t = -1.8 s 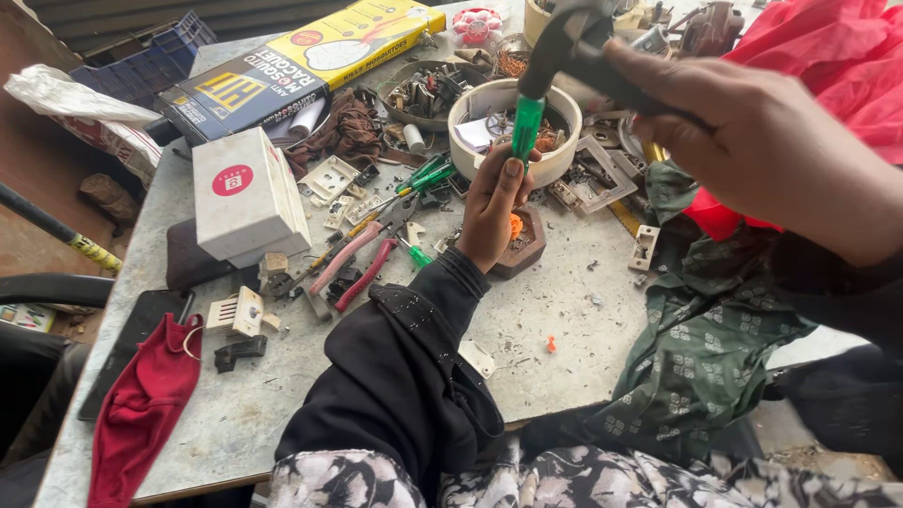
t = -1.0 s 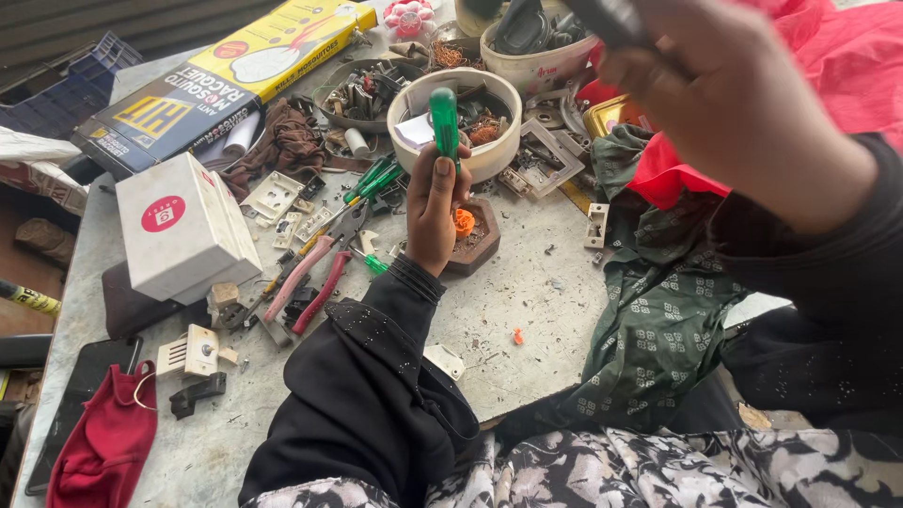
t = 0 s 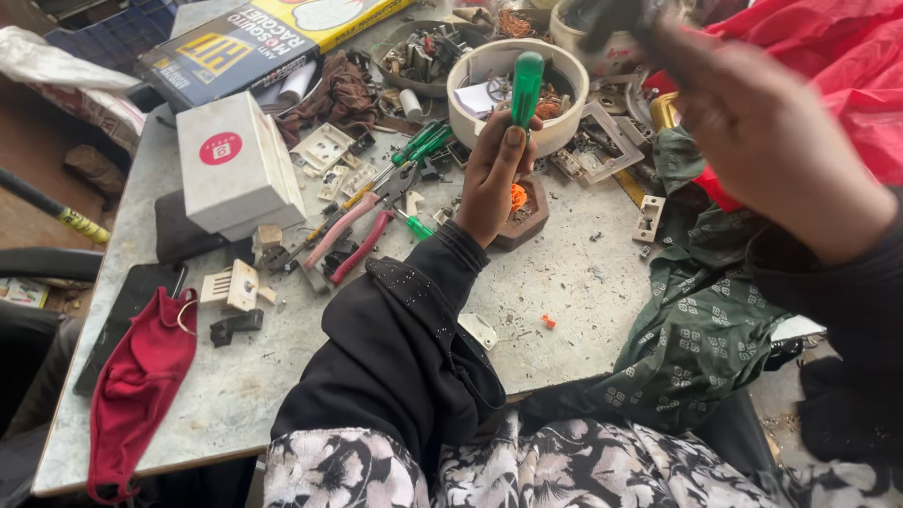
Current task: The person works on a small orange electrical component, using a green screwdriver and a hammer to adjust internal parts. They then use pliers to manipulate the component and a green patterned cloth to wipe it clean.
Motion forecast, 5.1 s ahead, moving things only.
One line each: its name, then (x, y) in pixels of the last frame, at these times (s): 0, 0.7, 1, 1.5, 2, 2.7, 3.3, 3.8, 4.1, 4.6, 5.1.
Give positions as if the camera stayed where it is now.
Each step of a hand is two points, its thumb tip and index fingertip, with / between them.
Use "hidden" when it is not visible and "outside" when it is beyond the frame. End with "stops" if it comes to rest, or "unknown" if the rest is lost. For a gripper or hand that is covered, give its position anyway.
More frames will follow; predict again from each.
dark-handled hammer: (652, 38) (625, 154) (618, 185) stops
large green-handled screwdriver: (523, 104) (484, 89) (394, 83) (487, 96) (487, 121) (549, 141) (514, 146) (498, 160) (518, 157) stops
orange electrical component: (516, 198) (533, 198) (535, 204) (553, 188) (577, 180) (568, 164) (564, 166) (559, 170) (514, 132) (403, 93) (385, 103)
left hand: (513, 133)/(537, 125) (493, 120)/(507, 106) (414, 98)/(430, 92) (486, 126)/(489, 114) (527, 142)/(513, 132) (552, 173)/(563, 146) (518, 156)/(517, 139) (563, 194)/(560, 149) (526, 143)/(520, 120) (380, 88)/(403, 79) unknown
right hand: (689, 103)/(661, 34) (537, 220)/(526, 184) (538, 222)/(526, 188) (552, 210)/(550, 170) (575, 196)/(571, 155) (574, 196)/(586, 155) (580, 182)/(581, 149) (585, 175)/(576, 155) (636, 121)/(637, 100) (602, 160)/(598, 147) (606, 174)/(604, 154)

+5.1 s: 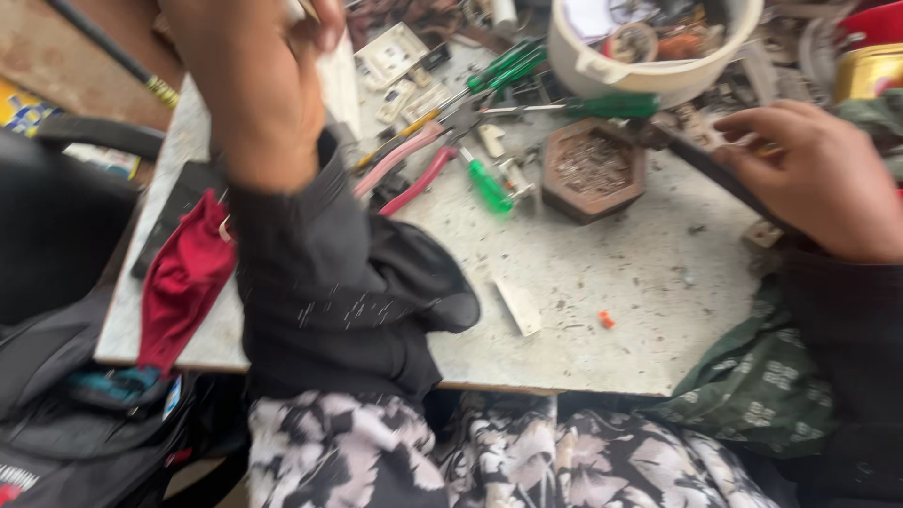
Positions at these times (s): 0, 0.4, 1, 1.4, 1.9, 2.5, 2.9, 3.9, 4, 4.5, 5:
orange electrical component: (437, 22) (417, 32) (388, 46) (455, 48) (532, 51) (543, 19) (535, 16) (543, 104) (541, 84) (529, 79) (513, 76)
pink and red handled pliers: (444, 135) (457, 126) (457, 65) (644, 128) (656, 118) (622, 142) (618, 150) (604, 210) (608, 210) (609, 193) (601, 175)
right hand: (713, 153)/(718, 123) (706, 156)/(706, 130) (687, 188)/(679, 154) (708, 214)/(631, 221) (713, 256)/(649, 129) (715, 260)/(642, 143) (710, 254)/(634, 137) (672, 324)/(575, 225) (672, 324)/(581, 220) (635, 279)/(605, 191) (639, 260)/(603, 162)

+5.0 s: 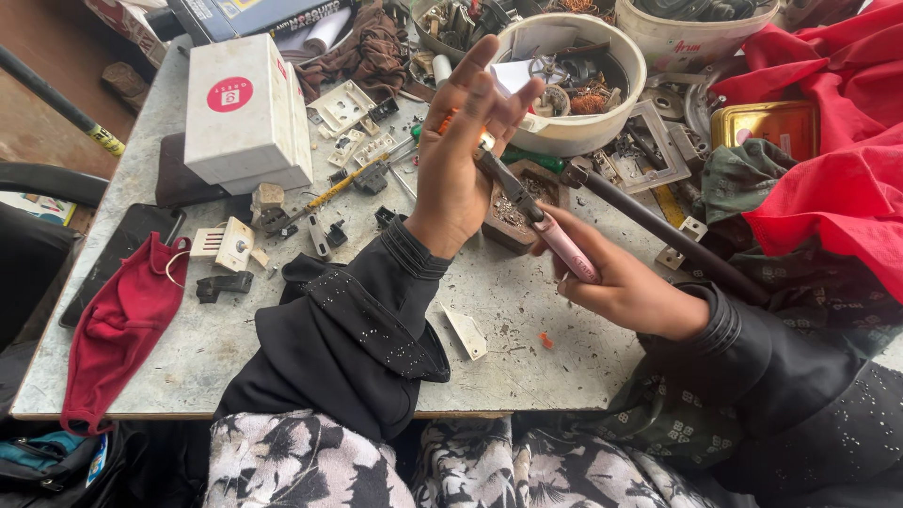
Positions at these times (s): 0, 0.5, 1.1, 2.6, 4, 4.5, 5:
orange electrical component: (460, 131) (468, 136) (477, 150) (494, 158) outside (684, 39) (557, 151)
pink and red handled pliers: (538, 216) (536, 235) (548, 231) (557, 248) (805, 113) (714, 214) (657, 268)
green patterned cloth: (670, 416) (670, 416) (670, 416) (670, 416) (690, 428) (540, 338) (451, 299)
left hand: (479, 85)/(491, 43) (466, 90)/(496, 35) (481, 100)/(519, 55) (493, 122)/(537, 89) (636, 430)/(661, 413) (485, 249)/(474, 210) (358, 165)/(342, 180)
right hand: (573, 291)/(540, 205) (603, 321)/(537, 229) (592, 313)/(536, 235) (584, 320)/(560, 296) (773, 232)/(714, 131) (721, 307)/(669, 237) (703, 366)/(631, 308)

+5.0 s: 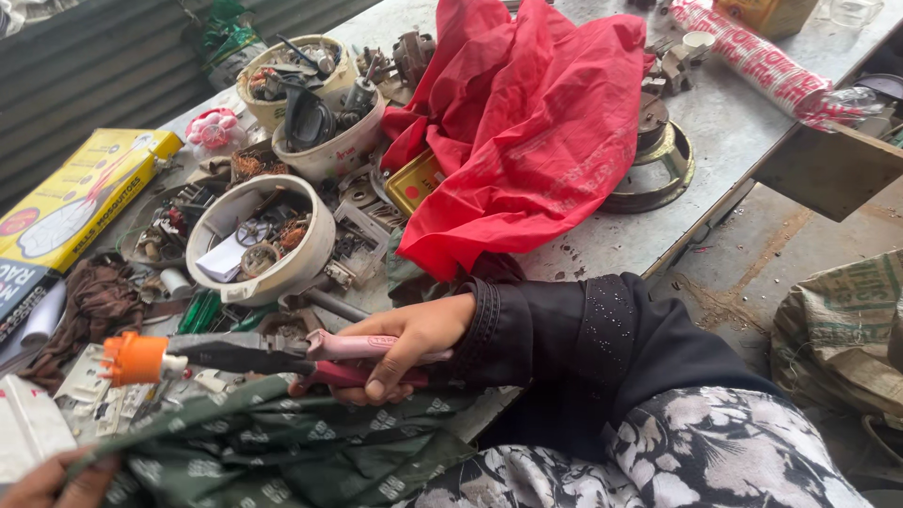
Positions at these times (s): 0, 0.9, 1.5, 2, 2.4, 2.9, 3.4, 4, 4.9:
orange electrical component: (135, 358) (179, 350) hidden hidden hidden hidden hidden hidden hidden
pink and red handled pliers: (308, 357) (317, 360) (338, 380) (354, 387) (375, 347) (370, 326) (396, 319) (409, 303) (409, 303)
green patterned cloth: (282, 452) (300, 432) (315, 448) (327, 441) (330, 445) (372, 408) (388, 414) (401, 374) (367, 406)
left hand: (71, 433)/(87, 446) (95, 384)/(163, 353) (207, 369)/(204, 346) (213, 358)/(226, 374) (211, 358)/(232, 381) (253, 354)/(265, 377) (302, 387)/(290, 361) (294, 365)/(270, 334) (226, 351)/(256, 334)
right hand: (377, 399)/(324, 390) (350, 394)/(320, 391) (353, 410)/(326, 409) (373, 405)/(323, 379) (336, 395)/(324, 352) (325, 350)/(276, 334) (385, 356)/(359, 325) (533, 387)/(494, 384) (289, 369)/(255, 355)

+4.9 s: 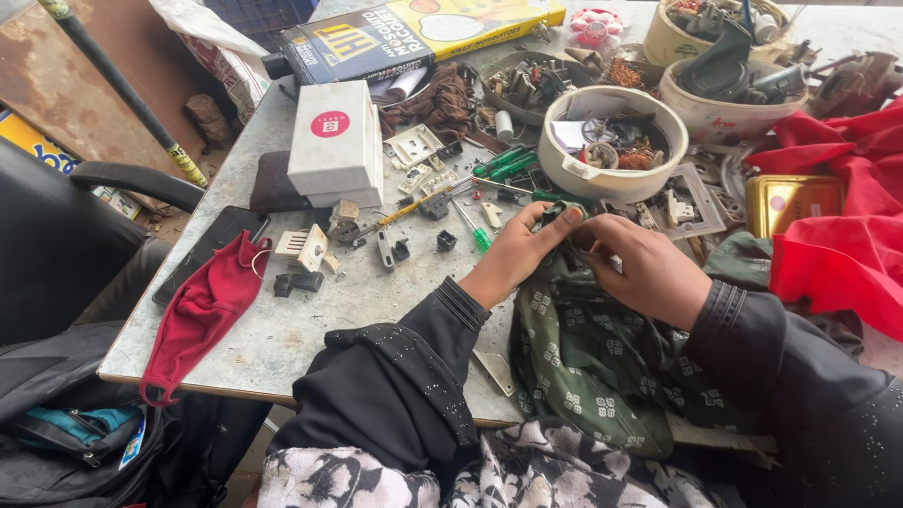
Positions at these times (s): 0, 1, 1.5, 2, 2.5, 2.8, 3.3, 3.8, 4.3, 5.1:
orange electrical component: hidden (589, 220) (582, 246) (568, 247) (580, 246) (585, 238) (577, 244) (578, 238) (588, 225) (579, 259)
green patterned cloth: (607, 346) (597, 339) (580, 360) (580, 360) (580, 360) (580, 360) (580, 360) (580, 360) (580, 360) (567, 350)
left hand: (568, 216)/(572, 220) (541, 194)/(557, 198) (570, 241)/(591, 219) (541, 261)/(551, 229) (567, 250)/(574, 212) (582, 263)/(598, 220) (575, 223)/(573, 242) (578, 225)/(573, 236) (580, 230)/(596, 205) (478, 320)/(467, 314)
right hand: (593, 268)/(580, 236) (590, 256)/(616, 218) (592, 281)/(607, 233) (601, 290)/(609, 246) (588, 297)/(594, 255) (592, 286)/(594, 247) (585, 284)/(592, 244) (584, 283)/(599, 236) (594, 271)/(607, 227) (599, 309)/(594, 263)

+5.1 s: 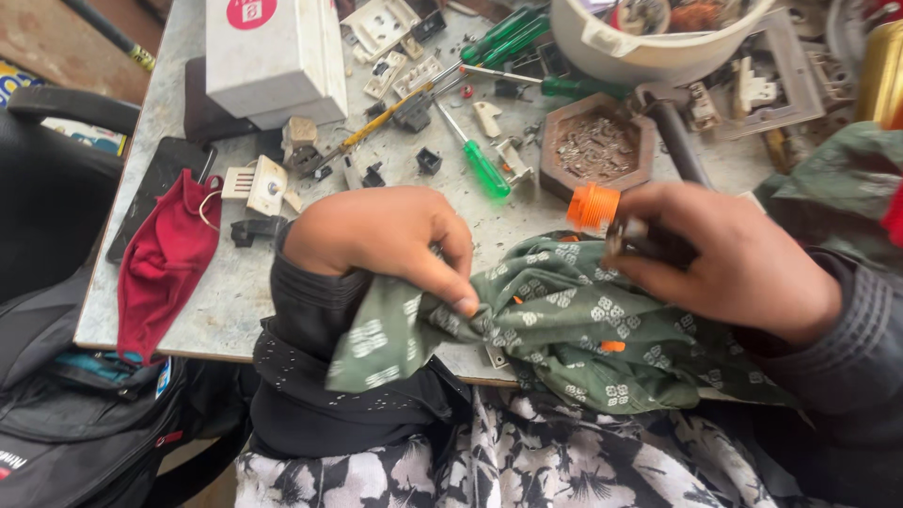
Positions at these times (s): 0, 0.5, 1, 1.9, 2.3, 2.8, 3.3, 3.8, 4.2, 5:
orange electrical component: (595, 209) (548, 307) (603, 283) (730, 228) (766, 171) (636, 249) (632, 285) (629, 289) (619, 279) (607, 249)
green patterned cloth: (578, 317) (546, 332) (646, 249) (593, 335) (638, 349) stops
broken white plastic plate piece: (495, 351) (495, 351) (464, 344) (382, 182) stops
small white rectangular switch: hidden (684, 224) (684, 224) (684, 224) (684, 224) (684, 224) (684, 224) (765, 180) (786, 116) hidden
left hand: (458, 299)/(448, 285) (467, 261)/(485, 199) (472, 351)/(480, 335) (396, 324)/(408, 291) (601, 244)/(621, 205) (636, 272)/(668, 208) (619, 307)/(660, 269) (614, 308)/(652, 271) (618, 305)/(643, 266) (617, 282)/(627, 243)
right hand: (621, 278)/(617, 215) (601, 342)/(573, 300) (662, 229)/(673, 182) (707, 265)/(736, 218) (722, 224)/(784, 181) (673, 286)/(671, 228) (743, 194)/(730, 183) (744, 191)/(739, 177) (795, 155)/(797, 133) (702, 189)/(694, 170)

